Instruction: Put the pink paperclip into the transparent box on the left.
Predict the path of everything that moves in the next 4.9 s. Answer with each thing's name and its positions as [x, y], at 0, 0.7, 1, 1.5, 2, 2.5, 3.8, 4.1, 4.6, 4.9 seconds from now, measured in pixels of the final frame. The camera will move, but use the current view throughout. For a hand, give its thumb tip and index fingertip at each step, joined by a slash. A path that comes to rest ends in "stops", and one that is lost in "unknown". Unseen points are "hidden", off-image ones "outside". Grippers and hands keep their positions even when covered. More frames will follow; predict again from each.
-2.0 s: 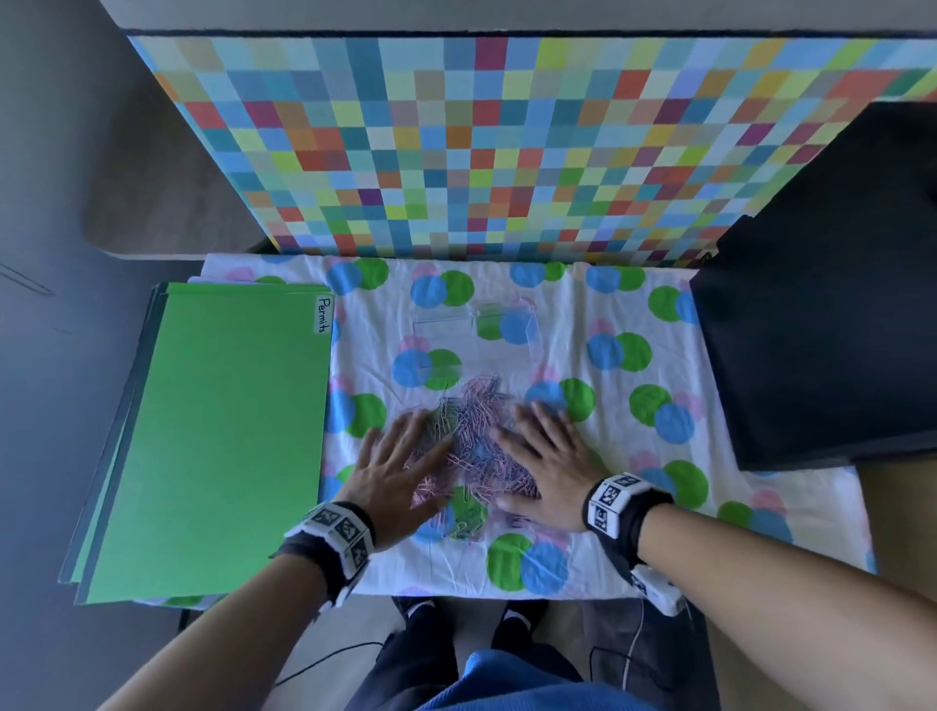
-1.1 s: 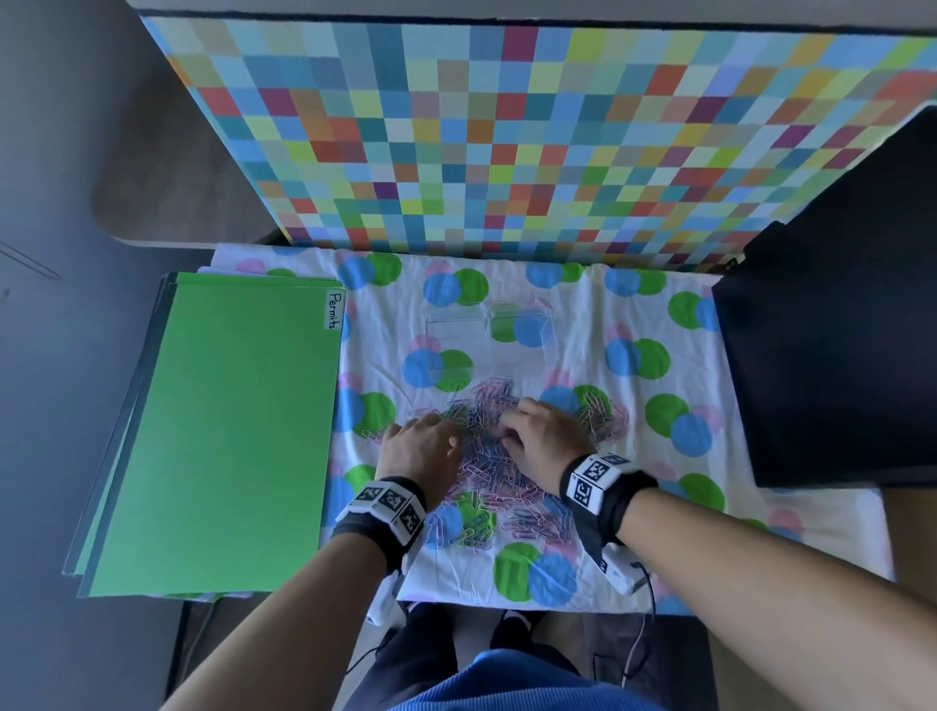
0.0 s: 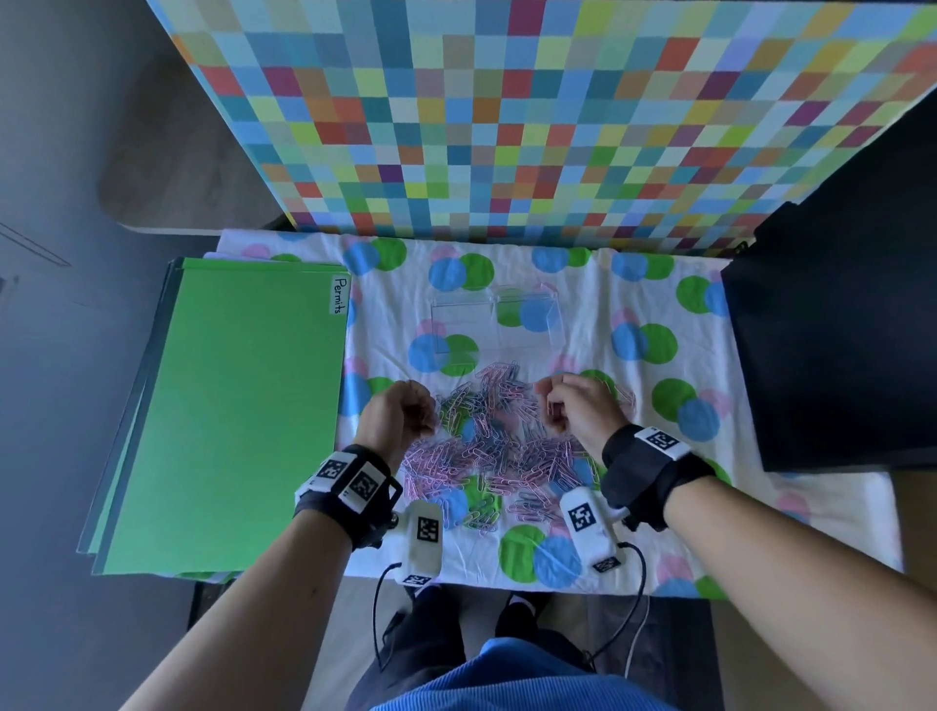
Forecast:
small bunch of pink paperclips: hidden hidden hidden hidden hidden hidden [489, 398] [484, 377] [476, 348] [471, 330]
left hand: [415, 401]/[416, 406] [444, 412]/[448, 415] [443, 410]/[441, 397] [424, 419]/[434, 420] [433, 414]/[443, 427] [441, 403]/[454, 415] [467, 368]/[506, 377] [440, 296]/[477, 312] [456, 323]/[459, 311] [450, 353]/[464, 333]
right hand: [554, 397]/[539, 395] [537, 408]/[537, 414] [547, 400]/[546, 404] [563, 405]/[551, 399] [536, 411]/[536, 412] [535, 392]/[537, 404] [512, 366]/[493, 340] [593, 349]/[569, 344] [577, 397]/[557, 393] [561, 423]/[546, 419]

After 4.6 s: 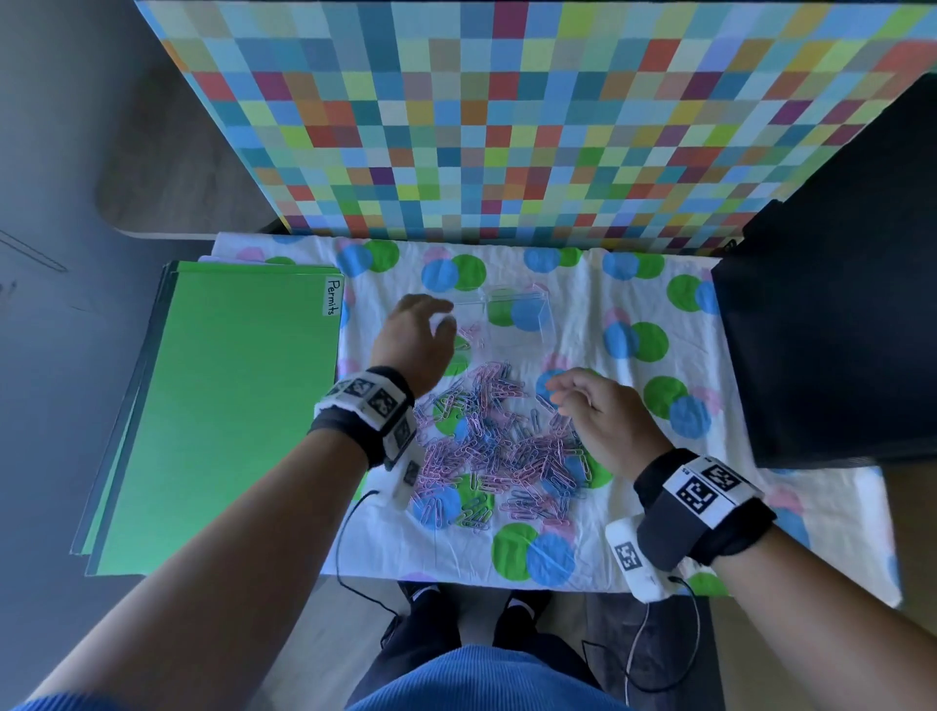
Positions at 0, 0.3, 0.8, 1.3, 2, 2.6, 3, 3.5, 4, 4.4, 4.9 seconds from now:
pile of mixed-colour paperclips: [496, 444] [496, 444] [496, 444] [476, 432] [468, 465] [448, 488] stops
left hand: [447, 323]/[451, 311] [442, 352]/[456, 333] [449, 451]/[453, 444] [451, 513]/[457, 498] [448, 494]/[467, 476] [433, 455]/[438, 455] [404, 443]/[416, 441] [453, 447]/[455, 441] [409, 439]/[398, 449] [414, 445]/[427, 446] [440, 455]/[442, 454]
right hand: [568, 394]/[547, 391] [552, 421]/[537, 417] [523, 504]/[544, 502] [541, 471]/[554, 468] [495, 476]/[488, 461] [475, 455]/[492, 458] [486, 453]/[490, 462] [509, 432]/[490, 431] [471, 434]/[470, 438] [457, 446]/[458, 449] [471, 427]/[475, 432]

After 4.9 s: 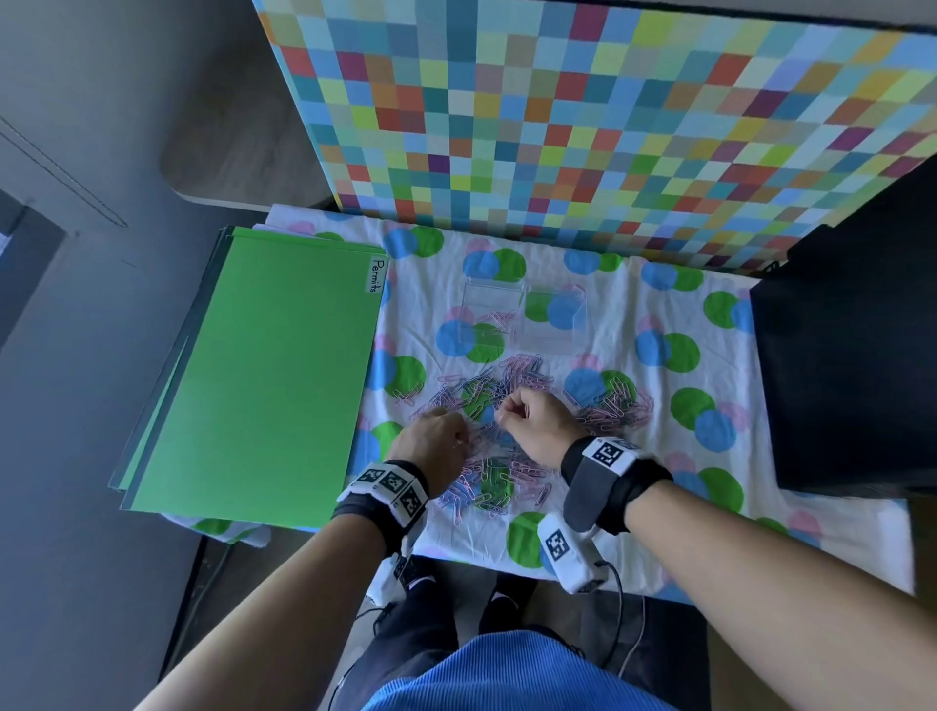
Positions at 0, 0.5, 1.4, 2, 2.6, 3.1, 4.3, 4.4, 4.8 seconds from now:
small bunch of pink paperclips: hidden hidden [447, 418] [477, 394] hidden hidden hidden hidden hidden
left hand: [465, 436]/[467, 436] [449, 419]/[446, 403] [445, 397]/[458, 409] [465, 370]/[490, 373] [496, 267]/[486, 288] [435, 449]/[448, 446] [431, 463]/[430, 470] [428, 462]/[427, 465] [406, 476]/[422, 467]
right hand: [499, 413]/[503, 418] [494, 411]/[483, 418] [484, 401]/[483, 412] [498, 393]/[477, 351] [559, 421]/[544, 386] [484, 528]/[463, 498] [512, 468]/[514, 466] [512, 463]/[513, 464] [492, 449]/[489, 442]

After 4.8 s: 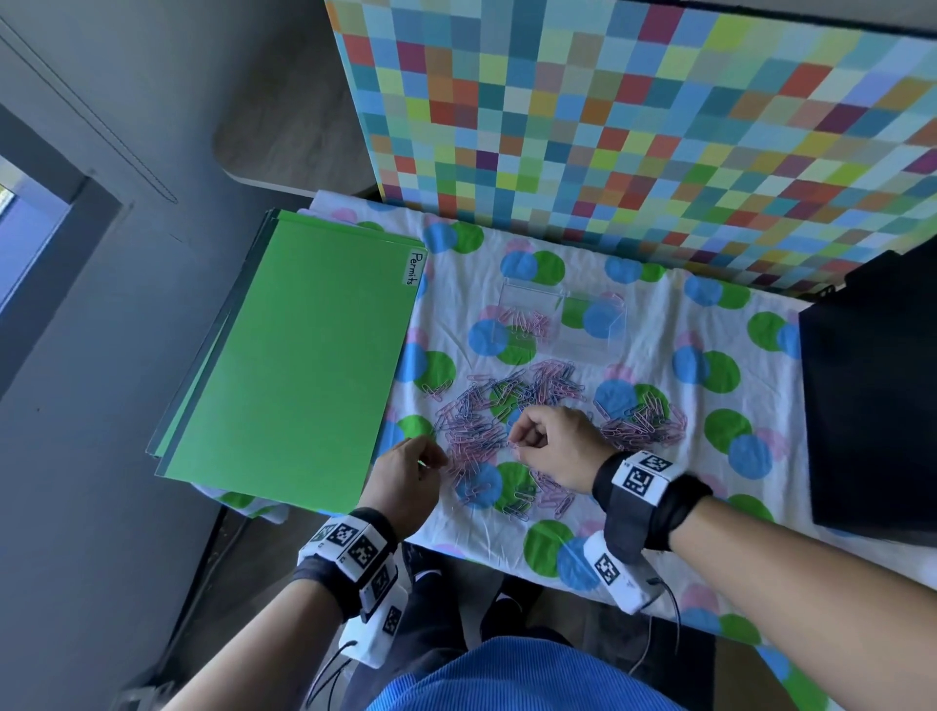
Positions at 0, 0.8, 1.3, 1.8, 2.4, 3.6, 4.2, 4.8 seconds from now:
left hand: [429, 471]/[446, 464] [440, 461]/[437, 464] [415, 448]/[428, 462] [450, 466]/[450, 468] [447, 467]/[443, 487] [482, 391]/[504, 395] [513, 370]/[537, 365] [542, 283]/[539, 288]
right hand: [518, 453]/[516, 446] [529, 440]/[530, 448] [514, 463]/[512, 466] [490, 476]/[491, 478] [486, 481]/[489, 479] [508, 407]/[517, 412] [533, 388]/[514, 378] [598, 385]/[587, 351]

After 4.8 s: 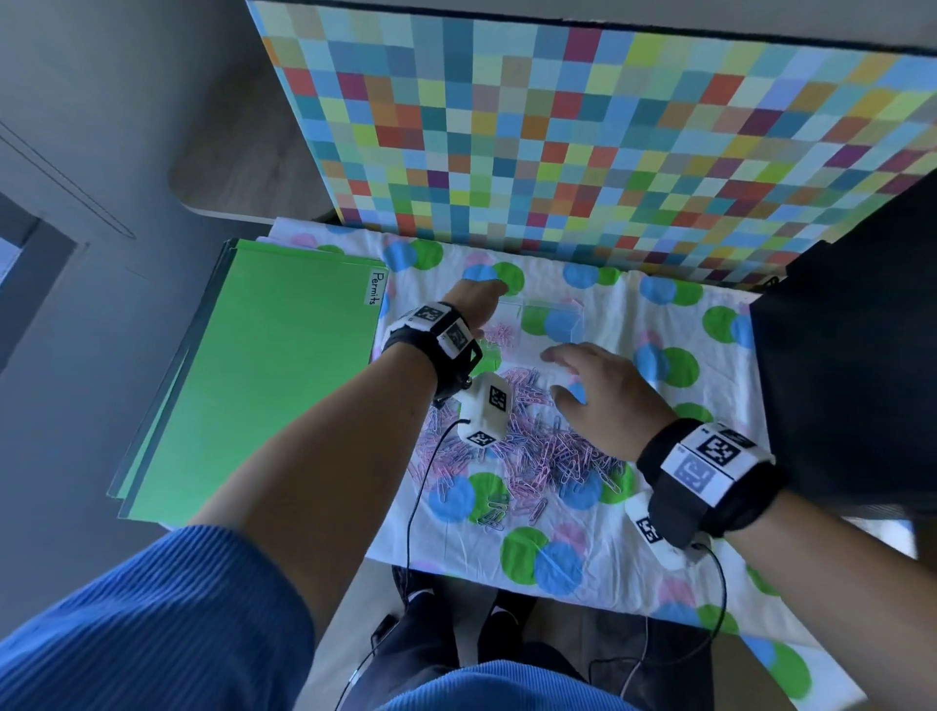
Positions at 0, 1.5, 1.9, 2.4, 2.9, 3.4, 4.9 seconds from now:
left hand: [498, 294]/[497, 299] [401, 461]/[403, 449] [410, 480]/[409, 474] [415, 480]/[414, 482] [413, 482]/[430, 473] [416, 476]/[418, 476] [421, 460]/[426, 460]
right hand: [555, 389]/[543, 357] [470, 472]/[473, 478] [478, 474]/[469, 467] [469, 458]/[471, 472] [471, 469]/[470, 479] [487, 469]/[485, 470] [473, 494]/[462, 492]

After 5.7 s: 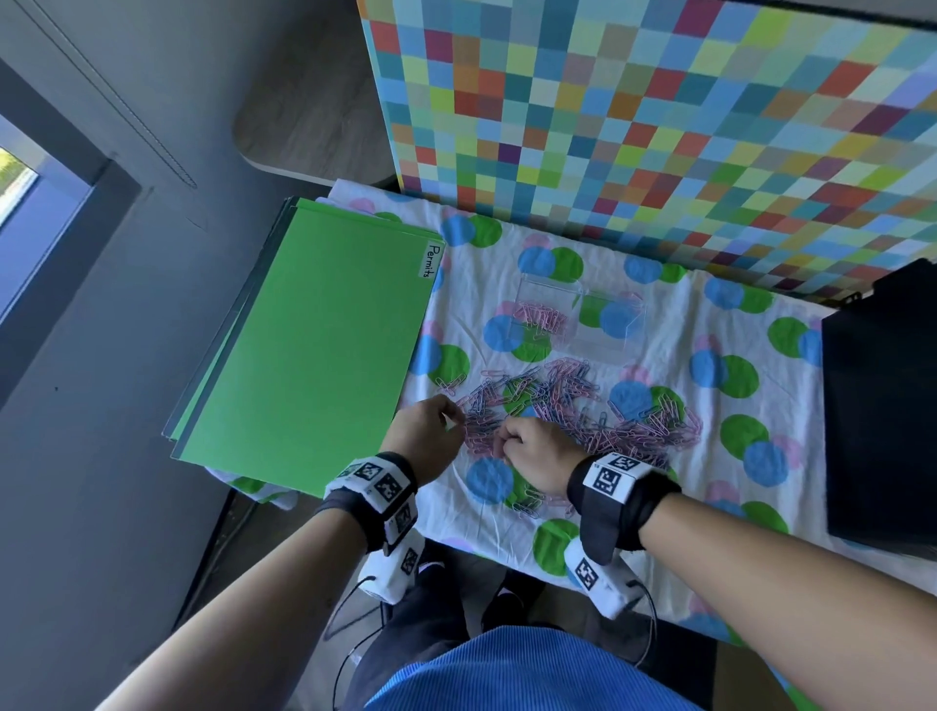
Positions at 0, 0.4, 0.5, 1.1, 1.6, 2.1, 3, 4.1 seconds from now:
left hand: [462, 426]/[462, 422] [471, 451]/[466, 431] [472, 454]/[466, 438] [465, 451]/[465, 453] [447, 423]/[453, 440] [469, 406]/[486, 407] [562, 284]/[574, 287] [496, 441]/[495, 444]
right hand: [507, 441]/[497, 454] [484, 460]/[484, 446] [474, 463]/[480, 448] [490, 451]/[493, 452] [476, 437]/[481, 439] [468, 429]/[456, 410] [579, 421]/[562, 402] [524, 465]/[511, 460]

